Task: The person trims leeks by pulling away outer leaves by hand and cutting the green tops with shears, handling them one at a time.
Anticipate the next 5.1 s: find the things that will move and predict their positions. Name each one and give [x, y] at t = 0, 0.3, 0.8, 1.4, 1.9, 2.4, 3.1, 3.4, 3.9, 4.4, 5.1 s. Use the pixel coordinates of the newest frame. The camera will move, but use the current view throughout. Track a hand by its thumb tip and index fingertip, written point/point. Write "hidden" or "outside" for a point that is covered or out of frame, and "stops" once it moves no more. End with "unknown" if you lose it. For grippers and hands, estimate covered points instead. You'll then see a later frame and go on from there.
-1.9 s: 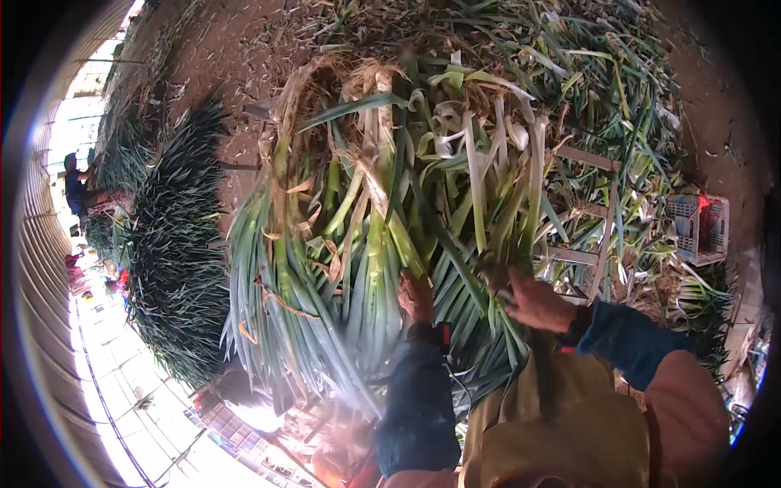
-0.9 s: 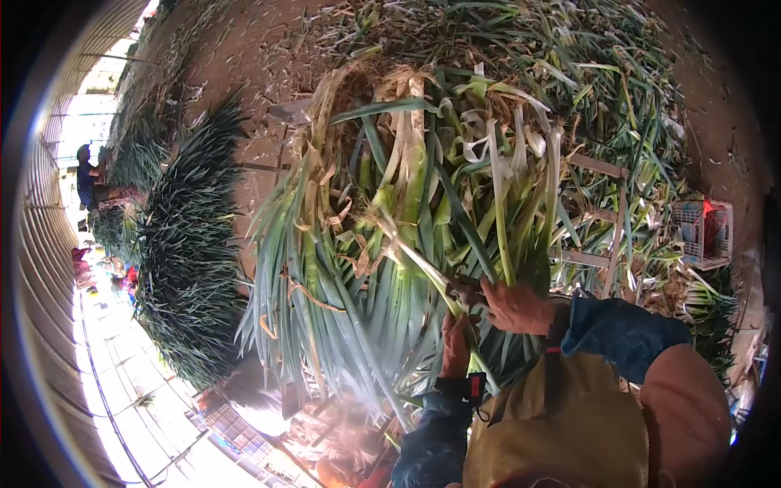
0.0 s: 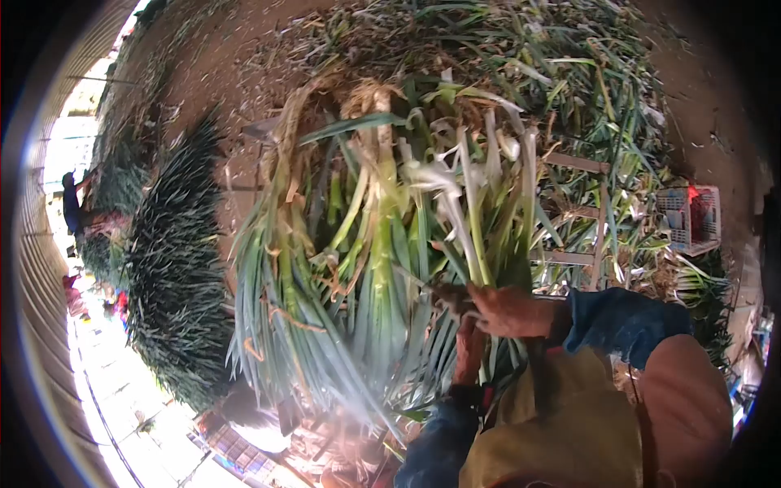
metal shears: [449, 298] [508, 238] [499, 240] [481, 278] [495, 264] [500, 293] [474, 256] [472, 254] [483, 243] [454, 195] [501, 244]
slender leek: [471, 259] [479, 233] [471, 244] hidden hidden hidden hidden hidden hidden hidden hidden
thick long leek: [384, 226] [384, 226] [384, 220] [438, 227] [449, 235] [455, 249] [452, 259] [454, 268] [460, 269] [457, 255] [460, 210]
left hand: [478, 318]/[481, 312] [479, 274]/[480, 273] [386, 265]/[366, 259] [446, 280]/[434, 275] [441, 274]/[435, 265] [449, 288]/[445, 284] [458, 326]/[453, 320] [452, 338]/[454, 331] [464, 326]/[451, 315] [472, 313]/[454, 296] [475, 261]/[467, 248]
right hand: [477, 322]/[465, 279] [526, 272]/[529, 232] [510, 272]/[514, 240] [497, 318]/[507, 279] [508, 298]/[515, 258] [519, 334]/[525, 289] [491, 293]/[498, 254] [490, 287]/[494, 248] [491, 276]/[494, 239] [473, 227]/[479, 197] [511, 283]/[525, 239]

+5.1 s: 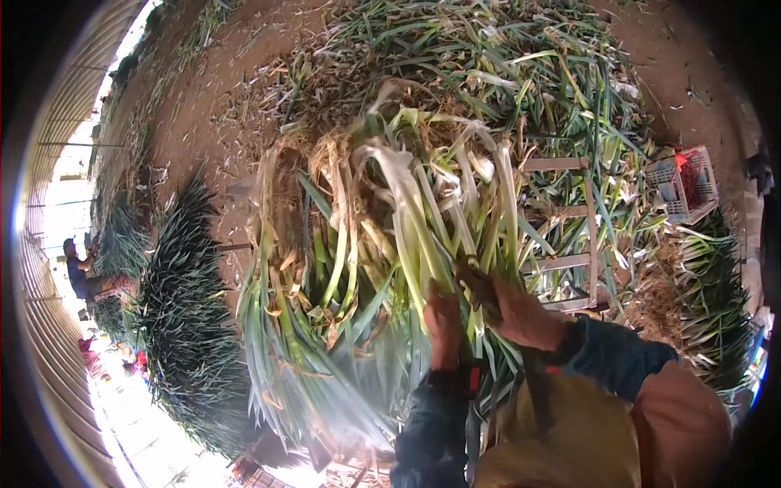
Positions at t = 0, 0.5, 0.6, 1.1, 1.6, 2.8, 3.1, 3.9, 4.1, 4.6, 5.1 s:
metal shears: [473, 281] [472, 260] [485, 232] [467, 294] [462, 339] [480, 307] [477, 302] [465, 328] [448, 301] [450, 308] [422, 274]
thick long leek: [431, 253] [474, 261] [473, 266] [451, 265] stops
slim pale leek: [338, 266] [338, 266] [338, 266] [334, 277] [407, 281] [406, 275] [407, 270] [412, 301] [415, 307] [419, 309] [431, 309]
left hand: [455, 297]/[446, 285] [498, 319]/[484, 303] [477, 315]/[467, 302] [345, 322]/[334, 310] [443, 317]/[425, 310] [407, 291]/[408, 295] [380, 252]/[363, 249] [439, 348]/[430, 345] [442, 358]/[435, 351] [445, 370]/[438, 359] [451, 370]/[447, 358]
right hand: [489, 316]/[496, 271] [494, 282]/[494, 245] [505, 258]/[502, 225] [489, 327]/[483, 291] [493, 372]/[487, 328] [501, 341]/[501, 305] [499, 335]/[500, 301] [489, 352]/[483, 314] [472, 329]/[467, 292] [473, 334]/[470, 296] [453, 299]/[449, 261]

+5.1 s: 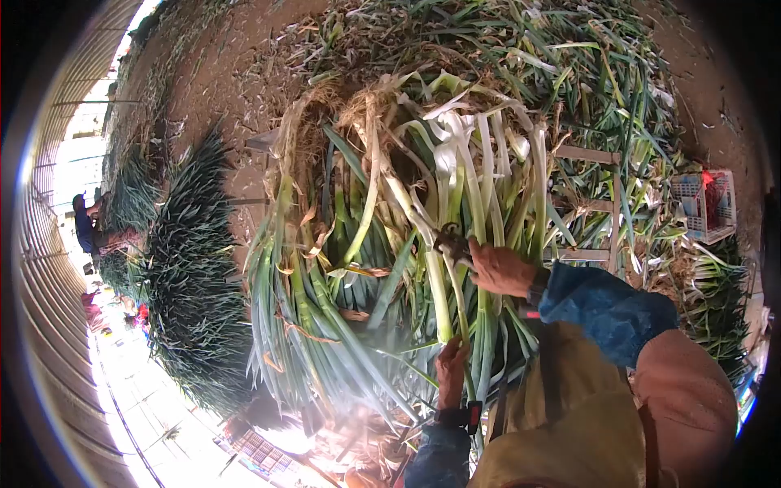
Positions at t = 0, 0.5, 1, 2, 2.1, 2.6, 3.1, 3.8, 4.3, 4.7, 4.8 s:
metal shears: [450, 245] [486, 244] [510, 187] [464, 315] [445, 330] [468, 322] [465, 341] [444, 293] [405, 268] [383, 265] [385, 279]
slim pale leek: [455, 283] [498, 267] [499, 246] [464, 266] [464, 266] hidden hidden hidden hidden hidden hidden
leek with brown-skinned stem: hidden hidden hidden [290, 256] [329, 251] [389, 276] [410, 273] [418, 319] [411, 325] [415, 327] [410, 355]
left hand: [465, 349]/[461, 337] [506, 338]/[501, 325] [505, 303]/[498, 292] [317, 305]/[301, 298] [359, 320]/[342, 312] [442, 336]/[414, 320] [441, 294]/[414, 291] [452, 355]/[434, 343] [457, 368]/[434, 350] [454, 369]/[438, 351] [456, 380]/[434, 361]
right hand: [479, 276]/[480, 235] [512, 270]/[512, 229] [519, 218]/[525, 184] [478, 351]/[475, 317] [457, 363]/[447, 333] [486, 356]/[492, 318] [487, 373]/[491, 334] [463, 323]/[465, 284] [437, 296]/[431, 259] [413, 294]/[411, 263] [412, 313]/[413, 279]

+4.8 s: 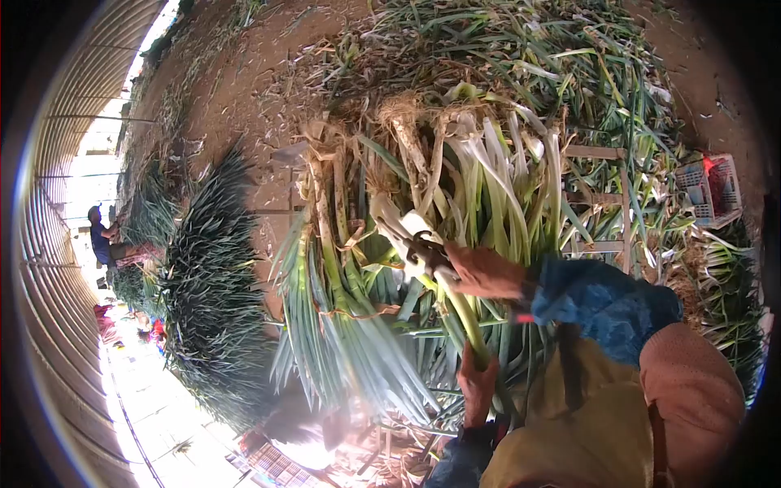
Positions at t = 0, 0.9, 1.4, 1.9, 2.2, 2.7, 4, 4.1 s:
metal shears: [427, 253] [494, 255] [535, 233] [471, 296] [491, 291] [504, 282] [502, 321] [501, 307]
leek with brown-skinned stem: [461, 305] [509, 251] [514, 242] [514, 242] [514, 242] hidden hidden hidden
leafy leek with papery skin: hidden [305, 250] [305, 250] [339, 259] [410, 243] [408, 230] [449, 255] [449, 262]
left hand: [494, 356]/[472, 339] [528, 337]/[510, 315] [335, 286]/[295, 290] [412, 307]/[390, 296] [493, 314]/[471, 302] [417, 257]/[408, 258] [455, 299]/[434, 295] [458, 303]/[436, 300]
right hand: [453, 283]/[453, 251] [523, 286]/[519, 253] [545, 262]/[542, 235] [496, 327]/[483, 295] [514, 317]/[511, 279] [524, 316]/[521, 287] [527, 354]/[523, 313] [525, 343]/[523, 302]

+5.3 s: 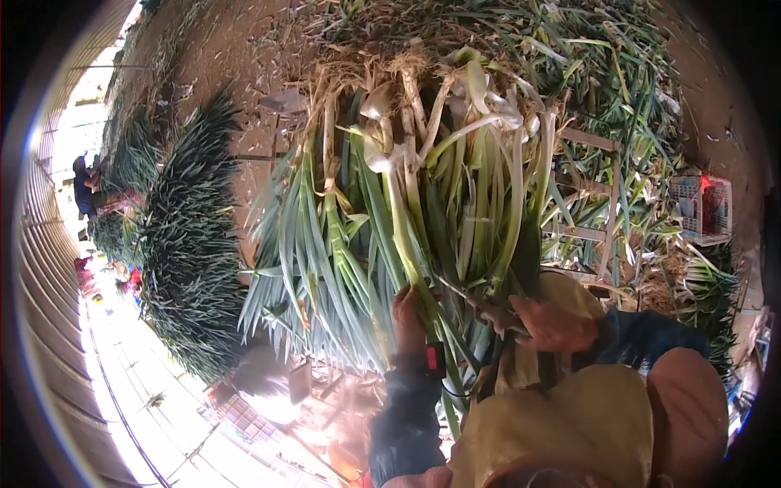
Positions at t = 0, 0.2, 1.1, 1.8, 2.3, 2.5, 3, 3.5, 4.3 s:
metal shears: [488, 310] [485, 309] [431, 181] [528, 176] [499, 220] [496, 235] [476, 248] [474, 227] [452, 231]
leafy leek with papery skin: [404, 244] [401, 241] [421, 227] [519, 201] [527, 193] [527, 193] [527, 193] [527, 193] hidden
stout dark-leaved leek: hidden hidden hidden [412, 180] [412, 180] [418, 190] [425, 209] [424, 214] [434, 253]
left hand: [414, 287]/[426, 283] [413, 286]/[425, 281] [434, 291]/[439, 280] [498, 258]/[496, 245] [402, 202]/[384, 199] [431, 225]/[412, 221] [445, 260]/[428, 252] [440, 269]/[430, 262] [452, 324]/[457, 320]
right hand: [517, 342]/[512, 297] [517, 336]/[509, 294] [453, 215]/[451, 174] [538, 212]/[543, 177] [517, 256]/[519, 226] [518, 275]/[521, 242] [493, 281]/[498, 239] [488, 264]/[494, 223] [475, 264]/[478, 221]

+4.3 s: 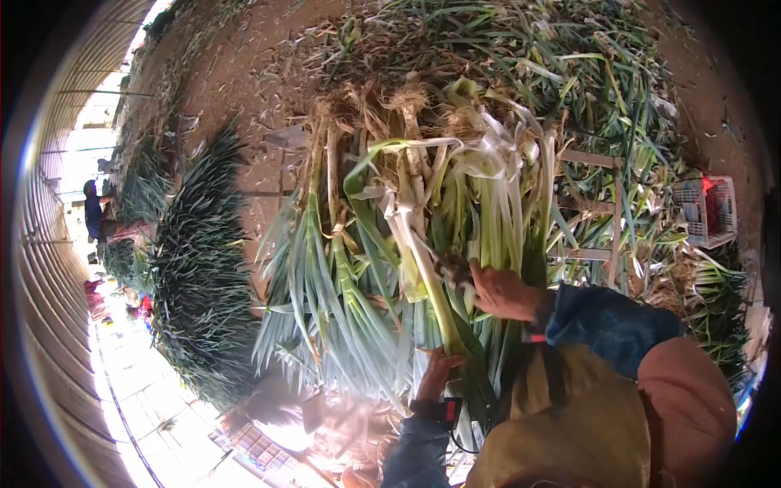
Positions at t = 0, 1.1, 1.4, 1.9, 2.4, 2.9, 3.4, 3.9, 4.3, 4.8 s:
metal shears: [454, 271] [475, 315] [479, 302] [492, 323] [481, 282] [466, 234] [494, 257] [499, 179] [507, 219] [537, 206]
stout dark-leaved leek: [437, 295] [465, 246] [465, 246] [465, 246] [465, 246] [470, 236] [474, 229] [477, 222] [486, 215] [500, 231]
white-stemmed leek: hidden [418, 254] [426, 257] [433, 261] [437, 246] [451, 266] [463, 224] [467, 223] [477, 220] [492, 234]
left hand: [459, 357]/[463, 353] [432, 308]/[425, 299] [441, 295]/[433, 293] [445, 296]/[444, 289] [453, 273]/[442, 273] [472, 317]/[472, 310] [479, 274]/[471, 268] [492, 275]/[473, 262] [503, 270]/[480, 253] [422, 264]/[412, 255]
right hand: [477, 302]/[479, 260] [499, 337]/[495, 297] [508, 334]/[502, 291] [519, 350]/[513, 307] [508, 312]/[509, 272] [489, 269]/[490, 230] [517, 290]/[519, 244] [513, 218]/[518, 180] [523, 241]/[528, 206] [546, 247]/[548, 213]

